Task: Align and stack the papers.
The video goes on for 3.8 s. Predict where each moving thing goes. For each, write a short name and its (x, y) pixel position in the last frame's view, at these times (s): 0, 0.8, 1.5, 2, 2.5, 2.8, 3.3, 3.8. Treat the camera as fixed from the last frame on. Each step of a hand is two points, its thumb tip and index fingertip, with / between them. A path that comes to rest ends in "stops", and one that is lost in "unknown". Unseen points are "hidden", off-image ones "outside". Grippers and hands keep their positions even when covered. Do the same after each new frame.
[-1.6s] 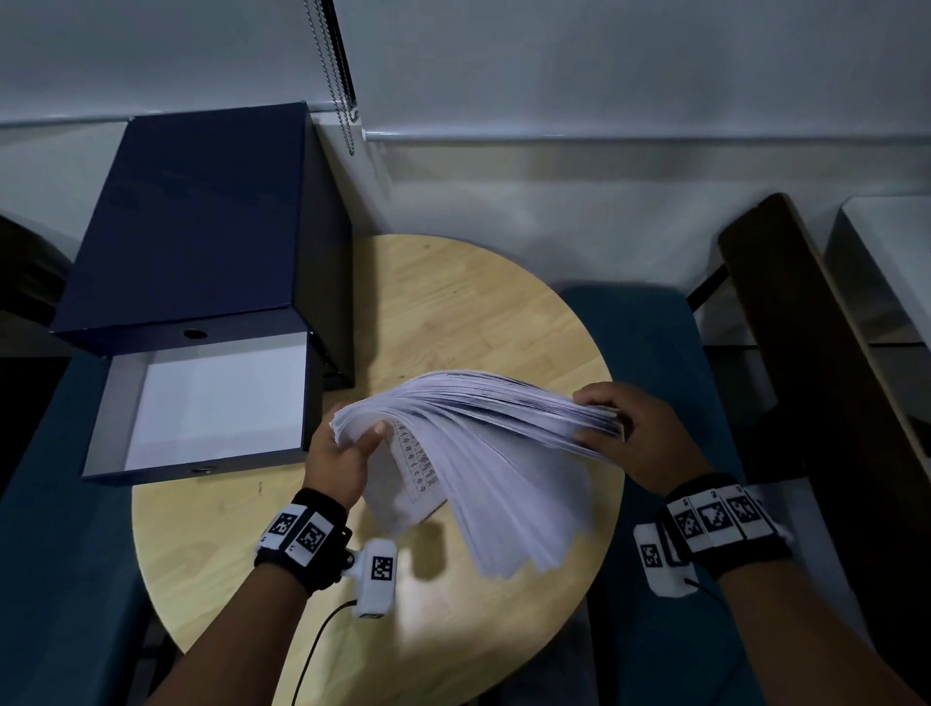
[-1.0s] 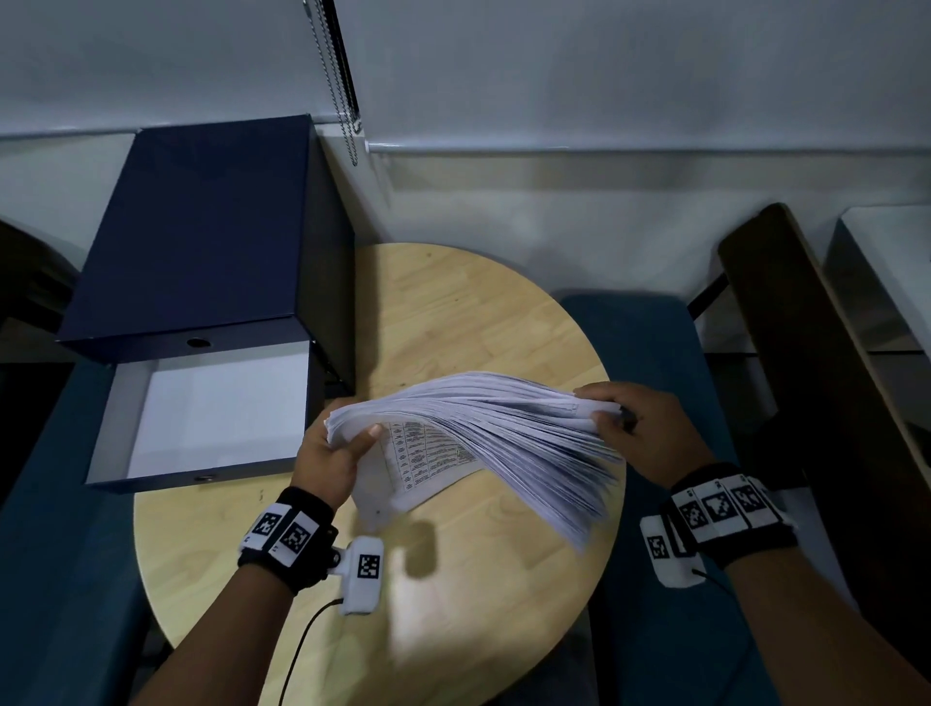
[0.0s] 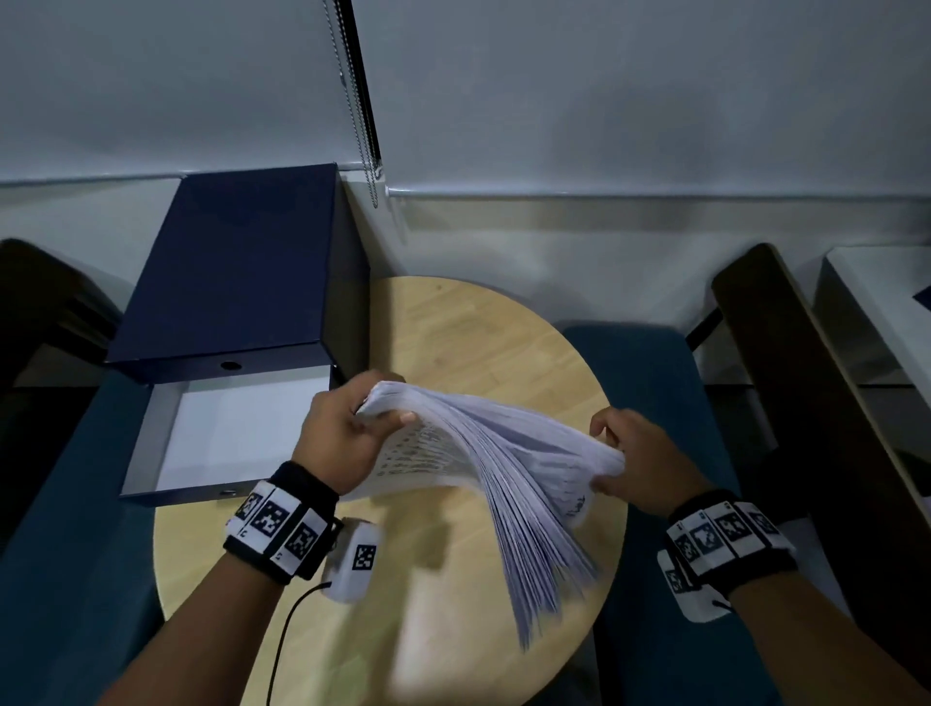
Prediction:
stack of white printed papers: (487, 459) (491, 426) (465, 446) (464, 424) (463, 485) (465, 485) stops
left hand: (415, 410)/(411, 399) (400, 383)/(302, 309) (418, 492)/(397, 450) (408, 466)/(402, 443) (405, 517)/(397, 496) (409, 522)/(392, 521) (406, 525)/(388, 526) (409, 526)/(397, 526)
right hand: (594, 492)/(596, 445) (576, 399)/(582, 365) (524, 510)/(532, 460) (518, 485)/(517, 455) (535, 547)/(531, 539) (524, 543)/(527, 569) (519, 558)/(509, 558) (527, 536)/(540, 521)

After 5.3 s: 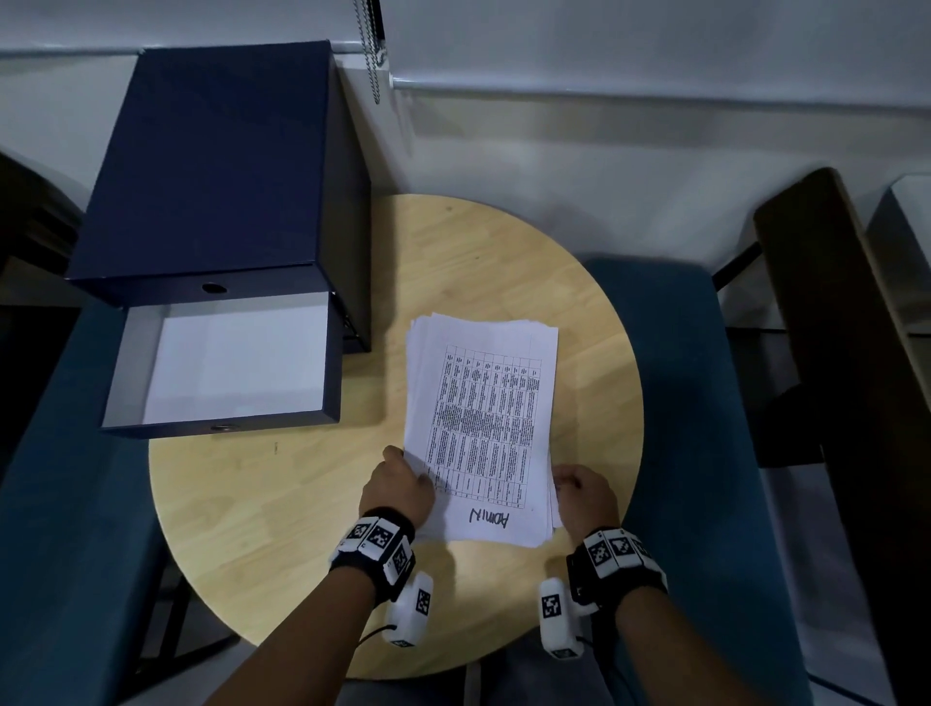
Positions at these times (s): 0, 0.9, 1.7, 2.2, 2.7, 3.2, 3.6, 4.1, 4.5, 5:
stack of white printed papers: (482, 428) (474, 418) (473, 419) (470, 419) (470, 420) (462, 417) (469, 425) (473, 421) (480, 421) (509, 338)
left hand: (420, 475)/(401, 462) (411, 462)/(407, 464) (419, 450)/(397, 449) (419, 469)/(391, 460) (416, 476)/(394, 463) (394, 469)/(400, 467) (415, 480)/(391, 472) (410, 474)/(391, 452) (442, 453)/(415, 458) (434, 403)/(420, 373)
right hand: (565, 485)/(546, 475) (526, 517)/(530, 511) (535, 501)/(522, 486) (545, 500)/(540, 497) (543, 499)/(545, 494) (539, 514)/(538, 508) (523, 496)/(542, 512) (549, 493)/(547, 501) (533, 470)/(537, 467) (556, 427)/(558, 396)

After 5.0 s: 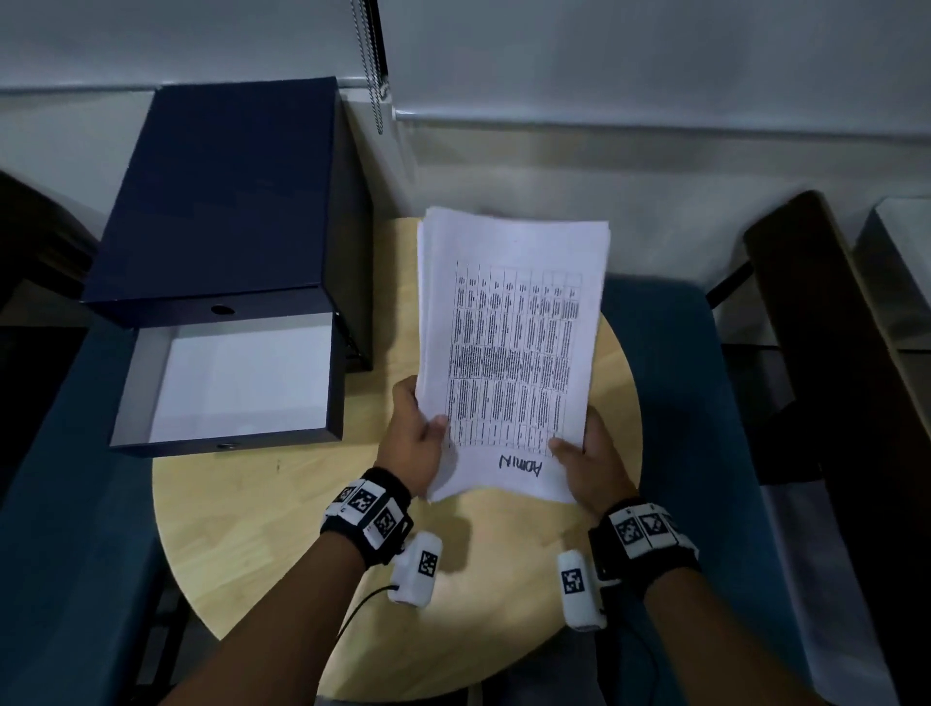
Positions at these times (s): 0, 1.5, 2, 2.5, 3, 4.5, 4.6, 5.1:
stack of white printed papers: (508, 357) (500, 367) (498, 370) (491, 365) (492, 361) (551, 392) (568, 407) (534, 413)
left hand: (435, 420)/(422, 391) (448, 372)/(418, 338) (404, 322)/(407, 292) (383, 306)/(401, 298) (391, 295)/(403, 293) (460, 358)/(363, 318) (454, 363)/(375, 324) (441, 430)/(420, 406)
right hand: (555, 444)/(557, 412) (556, 390)/(586, 353) (593, 321)/(591, 317) (595, 315)/(584, 316) (591, 310)/(589, 305) (649, 357)/(651, 337) (689, 370)/(690, 344) (608, 444)/(624, 421)

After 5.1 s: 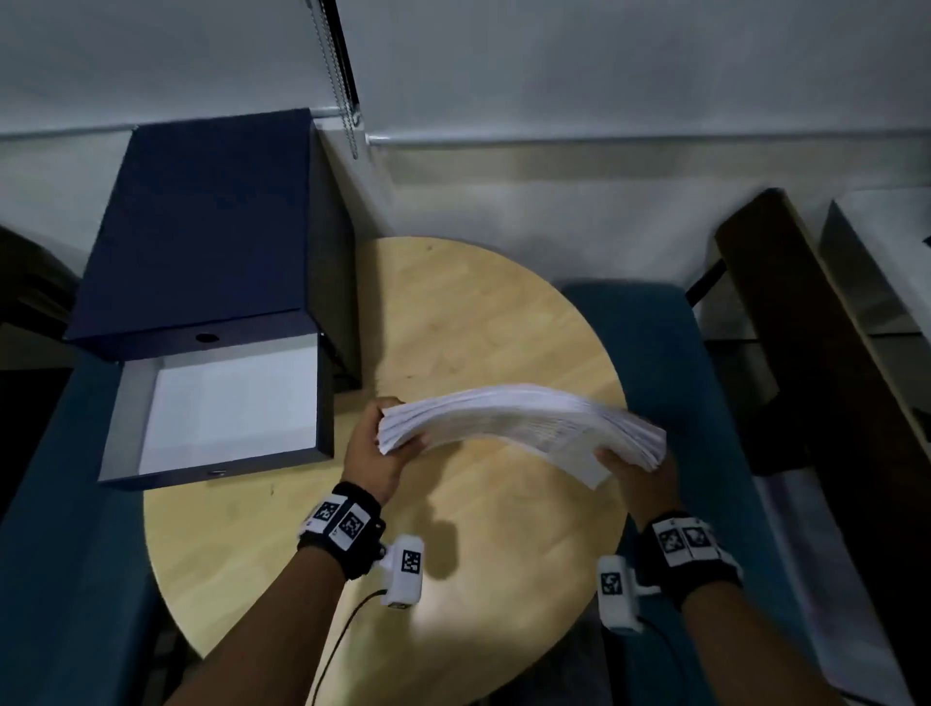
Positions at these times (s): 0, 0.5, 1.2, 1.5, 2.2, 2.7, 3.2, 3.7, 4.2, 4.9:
stack of white printed papers: (521, 419) (506, 429) (499, 421) (499, 423) (494, 425) (506, 396) (479, 426) (454, 424) (442, 421) (440, 415)
left hand: (431, 443)/(408, 420) (408, 426)/(398, 414) (406, 408)/(394, 415) (404, 408)/(395, 414) (401, 431)/(391, 420) (419, 363)/(443, 344) (391, 358)/(309, 288) (409, 423)/(370, 394) (359, 378)/(361, 369) (348, 367)/(354, 362)
right hand: (595, 444)/(609, 421) (607, 463)/(625, 413) (618, 422)/(628, 410) (611, 426)/(629, 410) (600, 437)/(625, 398) (551, 443)/(607, 353) (544, 375)/(562, 369) (522, 427)/(539, 381) (532, 368)/(531, 369) (528, 367)/(530, 359)

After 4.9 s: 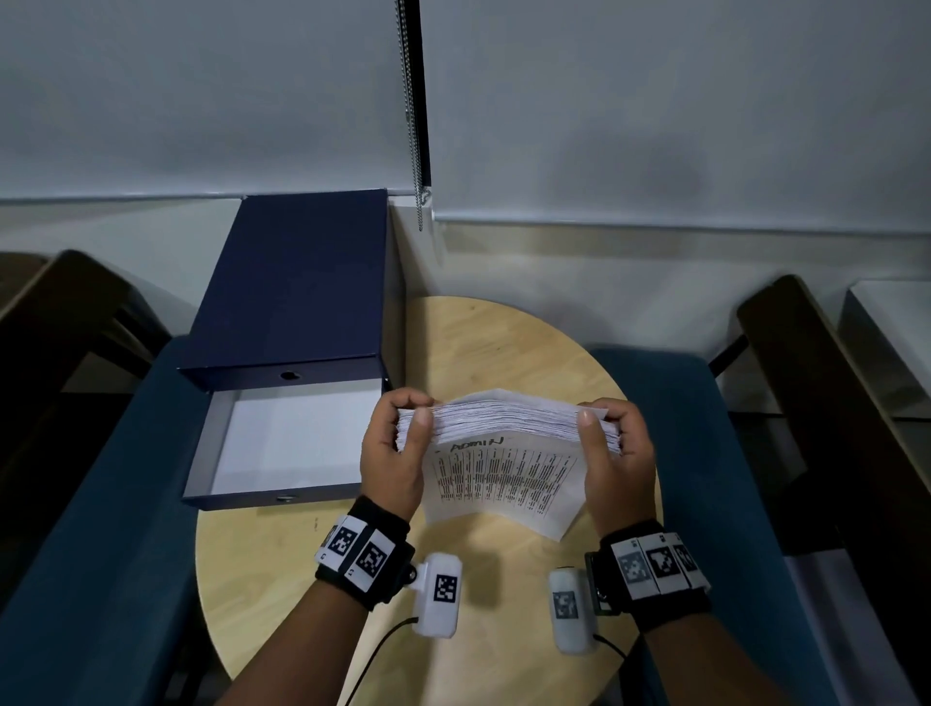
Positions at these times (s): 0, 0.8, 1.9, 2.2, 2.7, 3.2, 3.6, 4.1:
stack of white printed papers: (505, 456) (502, 454) (501, 448) (498, 451) (501, 437) (507, 433) (505, 418) hidden
left hand: (434, 407)/(430, 404) (435, 455)/(426, 426) (443, 421)/(423, 376) (430, 411)/(425, 391) (428, 420)/(437, 405) (446, 419)/(430, 374) (428, 490)/(415, 448) unknown
right hand: (584, 419)/(584, 413) (567, 458)/(575, 424) (568, 462)/(573, 436) (560, 442)/(567, 426) (558, 445)/(566, 424) (589, 377)/(600, 345) (580, 328)/(582, 311) unknown

